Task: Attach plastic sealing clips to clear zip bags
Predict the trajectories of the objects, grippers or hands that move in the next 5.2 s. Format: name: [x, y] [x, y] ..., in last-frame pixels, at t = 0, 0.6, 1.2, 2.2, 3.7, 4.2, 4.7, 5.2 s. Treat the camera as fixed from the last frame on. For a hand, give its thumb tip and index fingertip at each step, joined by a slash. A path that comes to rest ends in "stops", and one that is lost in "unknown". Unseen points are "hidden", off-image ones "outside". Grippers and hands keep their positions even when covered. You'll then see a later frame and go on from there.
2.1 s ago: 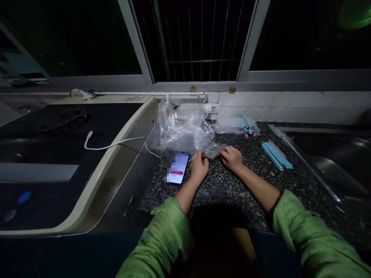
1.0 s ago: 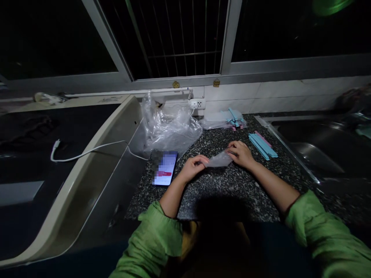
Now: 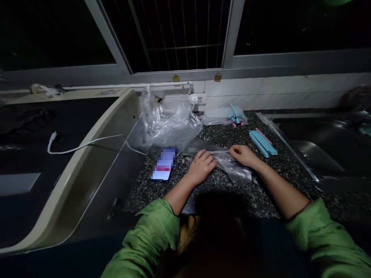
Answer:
clear plastic zip bag: [223, 161] [225, 161] [222, 167] [227, 164] [210, 154] [207, 148] [212, 155] [219, 157]
left hand: [212, 164]/[218, 162] [203, 167]/[208, 168] [195, 170]/[198, 169] [199, 161]/[201, 161] [200, 146]/[197, 150] [198, 143]/[196, 147] [200, 152]/[200, 143] [203, 151]/[202, 153]
right hand: [228, 150]/[233, 156] [231, 144]/[231, 144] [230, 156]/[233, 156] [237, 140]/[240, 141] [229, 144]/[228, 141] [219, 148]/[221, 137] [224, 150]/[223, 145] [231, 143]/[232, 144]

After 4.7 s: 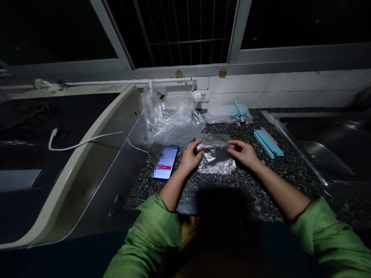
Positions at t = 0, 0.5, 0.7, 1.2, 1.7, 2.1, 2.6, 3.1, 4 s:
clear plastic zip bag: [214, 154] [221, 157] [224, 166] [215, 164] [216, 155] [208, 158] [210, 168] [211, 168] [213, 163]
left hand: [203, 151]/[202, 142] [205, 151]/[204, 152] [211, 155]/[210, 157] [213, 151]/[209, 155] [211, 151]/[207, 151] [196, 154]/[198, 154] [198, 158]/[202, 161] [199, 156]/[202, 158] [205, 153]/[205, 148]
right hand: [227, 149]/[226, 144] [235, 143]/[236, 144] [231, 146]/[233, 145] [224, 154]/[222, 147] [222, 155]/[224, 154] [223, 154]/[222, 152] [220, 152]/[217, 149] [217, 157]/[217, 158] [218, 157]/[220, 160]

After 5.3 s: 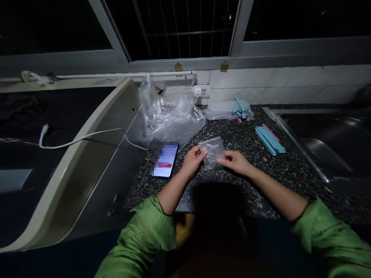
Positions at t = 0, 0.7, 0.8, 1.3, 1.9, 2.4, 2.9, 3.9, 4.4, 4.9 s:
clear plastic zip bag: [212, 152] [209, 157] [209, 158] [209, 158] [208, 160] [208, 160] [209, 162] stops
pink sealing clip: [271, 132] [270, 131] [269, 131] [272, 133] [247, 130] [221, 144] [212, 152] stops
left hand: [209, 150]/[207, 149] [208, 151]/[205, 152] [209, 151]/[205, 152] [209, 152]/[206, 154] [207, 153]/[205, 155] [207, 152]/[206, 155] [210, 154]/[206, 156] [204, 146]/[204, 159] stops
right hand: [216, 162]/[218, 163] [276, 136]/[278, 136] [274, 137]/[277, 138] [275, 137]/[278, 138] [252, 135]/[253, 136] [228, 149]/[229, 150] [222, 157]/[221, 156] [218, 158]/[216, 155] stops

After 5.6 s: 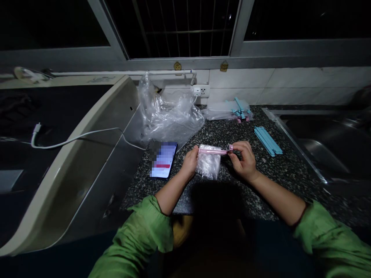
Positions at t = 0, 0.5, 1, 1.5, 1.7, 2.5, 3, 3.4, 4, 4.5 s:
pink sealing clip: [216, 151] [226, 150] [227, 151] [223, 153] [224, 154] [227, 151] [226, 151] [225, 154] [222, 154] [220, 154]
left hand: [199, 143]/[200, 156] [194, 141]/[196, 151] [192, 140]/[194, 150] [193, 142]/[195, 152] [195, 142]/[197, 153] [207, 151]/[204, 149] [210, 155]/[208, 150] [211, 155]/[209, 153] [209, 152]/[208, 155] [208, 153]/[207, 156]
right hand: [230, 153]/[229, 150] [234, 152]/[233, 150] [236, 152]/[236, 150] [231, 156]/[233, 152] [227, 156]/[229, 152] [225, 151]/[226, 151] [224, 151]/[225, 151] [222, 154]/[224, 155] stops

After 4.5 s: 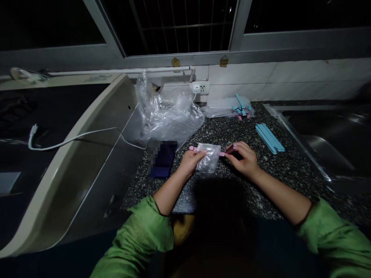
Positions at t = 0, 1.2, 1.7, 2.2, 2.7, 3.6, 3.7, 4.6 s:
clear plastic zip bag: [209, 158] [201, 154] [202, 155] [203, 154] [204, 153] [207, 150] [206, 151] [200, 151]
pink sealing clip: [220, 153] [201, 145] [199, 147] [201, 146] [204, 147] [206, 142] [205, 144] [201, 146]
left hand: [208, 152]/[207, 155] [201, 148]/[199, 154] [202, 150]/[200, 154] [200, 145]/[198, 147] [198, 145]/[198, 147] [206, 150]/[204, 153] [205, 149]/[202, 149] [196, 142]/[194, 144]
right hand: [224, 153]/[226, 153] [209, 149]/[204, 144] [208, 150]/[203, 146] [208, 149]/[205, 144] [208, 149]/[208, 148] [210, 145]/[211, 146] [209, 147]/[210, 148] [210, 149]/[209, 146]

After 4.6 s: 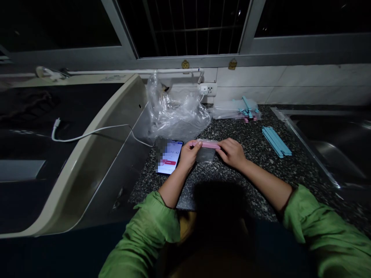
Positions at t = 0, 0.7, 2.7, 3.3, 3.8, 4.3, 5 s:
clear plastic zip bag: [206, 151] [213, 136] [234, 109] stops
pink sealing clip: [208, 145] [216, 130] [240, 106] stops
clear plastic zip bag: hidden hidden [254, 158] [239, 166] [233, 160] stops
left hand: [203, 141]/[200, 143] [208, 139]/[207, 137] [236, 168]/[239, 167] [222, 170]/[225, 161] [206, 159]/[213, 157] [204, 151]/[207, 151] [200, 147]/[202, 148]
right hand: [216, 149]/[215, 146] [221, 137]/[221, 136] [237, 136]/[236, 129] [249, 152]/[247, 152] [249, 152]/[246, 153] [250, 150]/[248, 151] [254, 146]/[253, 148]

